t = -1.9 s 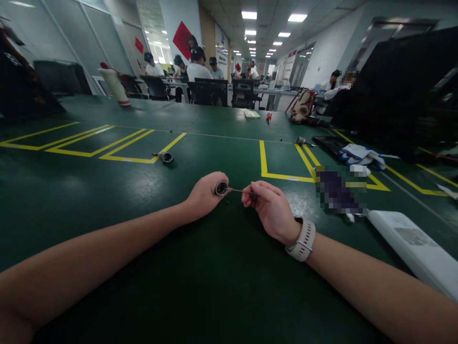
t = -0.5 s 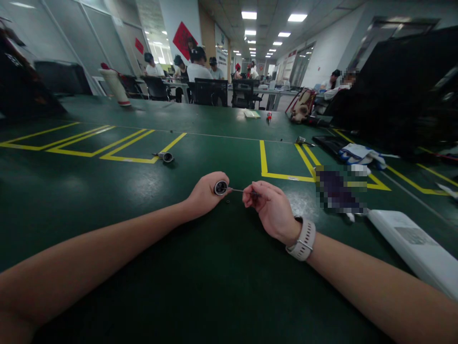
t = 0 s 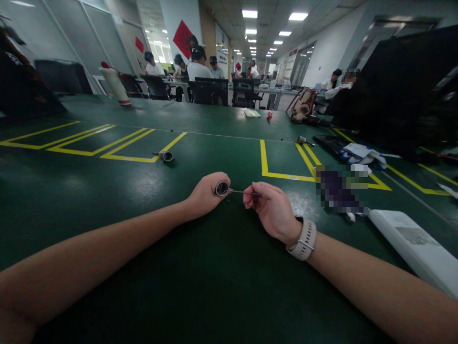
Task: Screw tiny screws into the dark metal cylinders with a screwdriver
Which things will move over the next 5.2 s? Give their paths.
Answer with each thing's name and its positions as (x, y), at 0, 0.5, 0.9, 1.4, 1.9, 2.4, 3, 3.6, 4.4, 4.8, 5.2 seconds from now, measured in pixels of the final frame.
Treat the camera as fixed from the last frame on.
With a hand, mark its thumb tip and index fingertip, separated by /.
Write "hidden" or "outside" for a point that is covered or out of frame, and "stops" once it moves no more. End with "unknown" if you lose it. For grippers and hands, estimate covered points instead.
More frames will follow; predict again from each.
right hand: (251, 184)/(248, 193) (254, 185)/(253, 195) (252, 185)/(251, 196) (242, 194)/(237, 206) (249, 185)/(243, 194) (250, 186)/(245, 194) (247, 188)/(242, 199) (248, 189)/(242, 198) (248, 190)/(245, 201) (252, 185)/(250, 195) (255, 185)/(254, 195)

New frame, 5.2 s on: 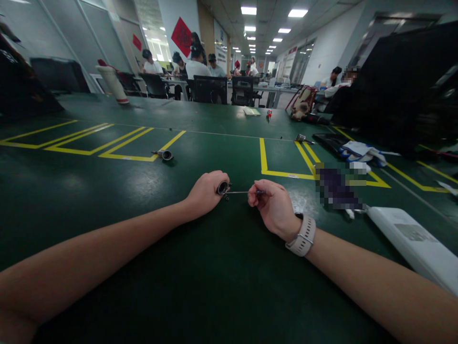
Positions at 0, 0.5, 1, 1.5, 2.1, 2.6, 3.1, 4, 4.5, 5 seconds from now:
purple-handled screwdriver: (255, 192) (254, 186) (255, 183) (276, 170) (272, 170) (271, 170) (271, 170) (268, 170) hidden hidden
dark metal cylinder with shaft: (223, 188) (215, 178) (222, 184) (225, 193) (224, 193) hidden hidden (146, 173) stops
left hand: (224, 187)/(224, 191) (221, 184)/(220, 175) (235, 183)/(233, 180) (241, 198)/(245, 186) (237, 195)/(231, 196) (232, 192)/(225, 197) (175, 172)/(170, 178) (257, 234)/(262, 205) (261, 234)/(269, 205) (259, 231)/(267, 201)
right hand: (254, 183)/(253, 193) (256, 179)/(254, 187) (257, 177)/(255, 185) (279, 165)/(277, 168) (275, 165)/(273, 169) (275, 165)/(272, 170) (273, 165)/(271, 170) (271, 165)/(269, 171) (287, 128)/(287, 128) unknown

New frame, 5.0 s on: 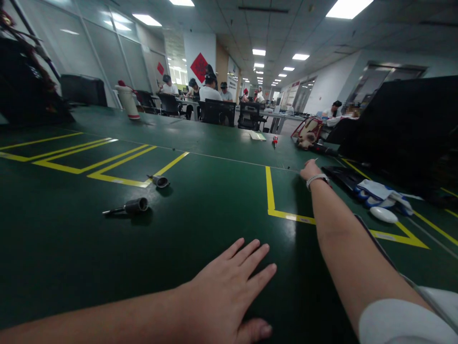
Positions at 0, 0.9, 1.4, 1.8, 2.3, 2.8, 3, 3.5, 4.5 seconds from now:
purple-handled screwdriver: hidden (276, 259) (317, 282) (296, 338) (285, 313) (285, 310) (271, 291) (279, 292) (282, 282)
dark metal cylinder with shaft: hidden (251, 272) (241, 269) (231, 265) (228, 261) (229, 258) (229, 257) (230, 248) (228, 242)
left hand: (274, 336)/(282, 269) (246, 280)/(264, 252) (256, 288)/(248, 257) (251, 271)/(241, 267) (248, 261)/(233, 265) (245, 255)/(233, 261) (248, 261)/(235, 262) (244, 255)/(233, 252) (241, 249)/(230, 244)

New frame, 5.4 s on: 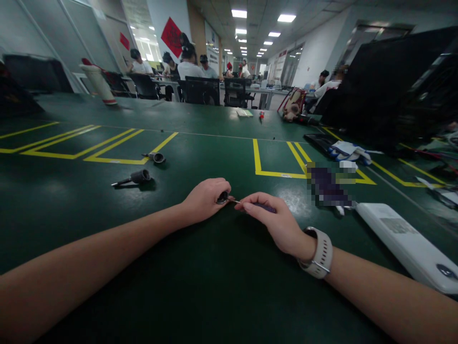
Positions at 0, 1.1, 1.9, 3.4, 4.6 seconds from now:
dark metal cylinder with shaft: (223, 197) (217, 189) (220, 194) stops
right hand: (243, 205)/(238, 208) (243, 203)/(236, 202) (247, 198)/(242, 200) (248, 203)/(248, 212) (244, 207)/(238, 211)

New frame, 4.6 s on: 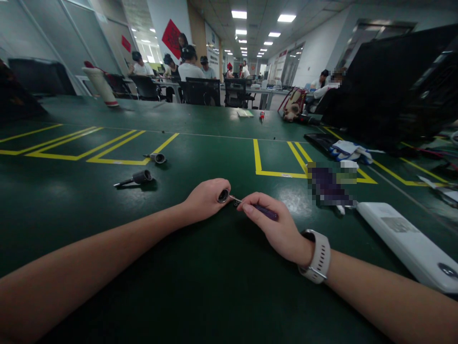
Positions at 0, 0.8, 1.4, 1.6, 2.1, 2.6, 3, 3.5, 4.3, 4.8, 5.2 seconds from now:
purple-handled screwdriver: (255, 207) (255, 206) (256, 202) (253, 204) (255, 200) (251, 200) (254, 202) (251, 198) (266, 193) (263, 193) (257, 200)
right hand: (244, 206)/(238, 211) (243, 204)/(237, 208) (247, 200)/(241, 203) (243, 205)/(236, 208) (248, 198)/(242, 202) (249, 197)/(243, 201) (245, 201)/(240, 205) (250, 196)/(245, 200) (259, 189)/(255, 193) (254, 191)/(249, 189) (246, 203)/(241, 200)

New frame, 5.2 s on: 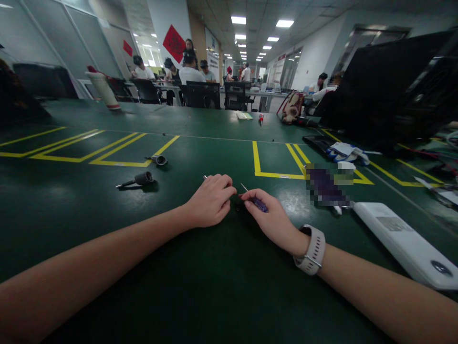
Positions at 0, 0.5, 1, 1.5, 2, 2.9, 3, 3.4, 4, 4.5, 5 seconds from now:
purple-handled screwdriver: (255, 201) (253, 203) (254, 199) (249, 200) (229, 229) (288, 218) (287, 218) (287, 230) (283, 273) (273, 274) (298, 233)
dark metal cylinder with shaft: hidden hidden hidden (212, 196) (191, 163) (229, 207) (230, 208) (231, 211) (233, 217) (231, 223) (229, 220)
left hand: (228, 201)/(233, 198) (225, 187)/(228, 192) (236, 194)/(232, 192) (215, 202)/(217, 194) (203, 160)/(204, 161) (231, 215)/(237, 198) (232, 216)/(238, 200) (234, 219)/(240, 201) (239, 223)/(243, 207) (238, 226)/(245, 215) (238, 223)/(242, 211)
right hand: (245, 203)/(240, 201) (245, 207)/(238, 202) (247, 202)/(241, 199) (241, 206)/(236, 199) (231, 239)/(219, 243) (279, 212)/(278, 228) (277, 212)/(276, 228) (268, 226)/(271, 242) (265, 276)/(258, 268) (255, 277)/(252, 271) (282, 228)/(275, 241)

